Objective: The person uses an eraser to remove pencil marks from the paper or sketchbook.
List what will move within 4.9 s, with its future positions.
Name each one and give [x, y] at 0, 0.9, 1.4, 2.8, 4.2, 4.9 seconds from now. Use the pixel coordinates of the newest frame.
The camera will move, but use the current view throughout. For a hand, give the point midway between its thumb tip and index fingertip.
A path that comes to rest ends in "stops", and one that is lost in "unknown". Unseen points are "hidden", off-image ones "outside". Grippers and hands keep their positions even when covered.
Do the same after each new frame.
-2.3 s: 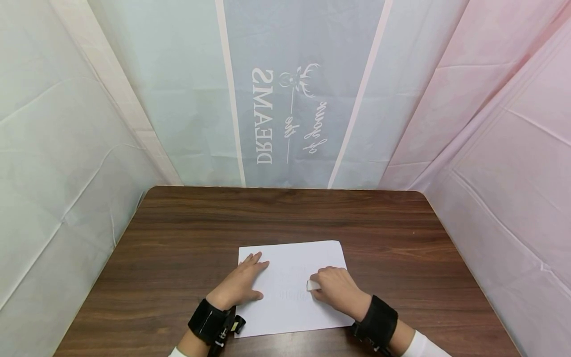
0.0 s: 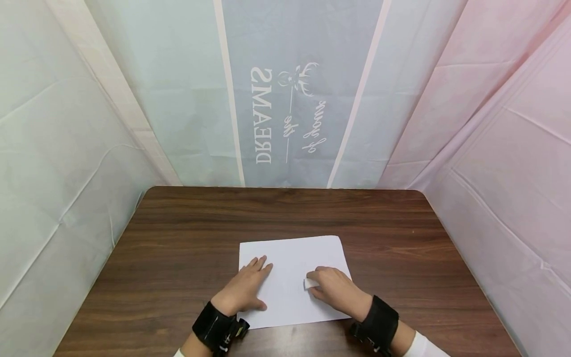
white eraser: [310, 284] [282, 281] [280, 282] [285, 283] [289, 282] [291, 283]
right hand: [313, 288] [285, 286] [283, 288] [291, 289] [294, 289] [297, 290]

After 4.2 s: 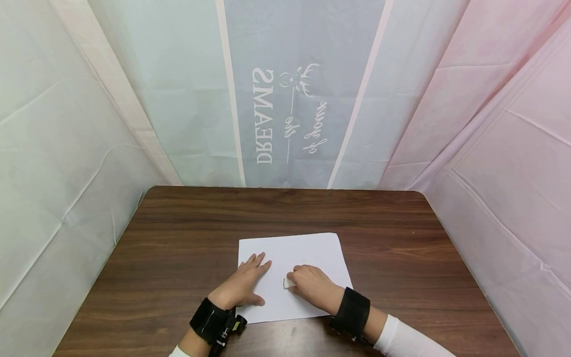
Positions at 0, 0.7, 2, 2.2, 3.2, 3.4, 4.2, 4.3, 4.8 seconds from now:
white eraser: [289, 283] [291, 283] [295, 283] [296, 284] [297, 283] stops
right hand: [295, 290] [298, 290] [302, 290] [303, 290] [305, 290] [305, 290] stops

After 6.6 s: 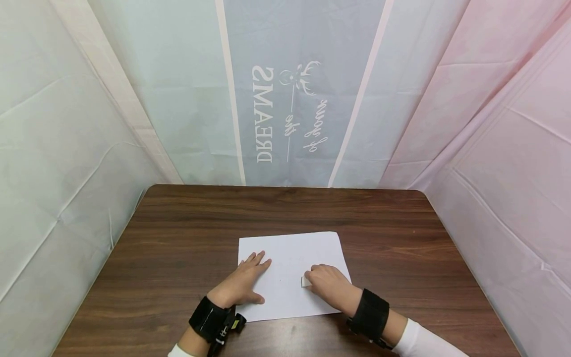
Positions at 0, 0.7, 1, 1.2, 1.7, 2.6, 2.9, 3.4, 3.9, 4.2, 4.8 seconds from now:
white eraser: [306, 282] [308, 282] [310, 282] [311, 282] [312, 282] [305, 277] [302, 276] [290, 280] [282, 285] stops
right hand: [315, 288] [317, 288] [318, 289] [319, 288] [321, 288] [309, 282] [306, 282] [292, 286] [285, 291] stops

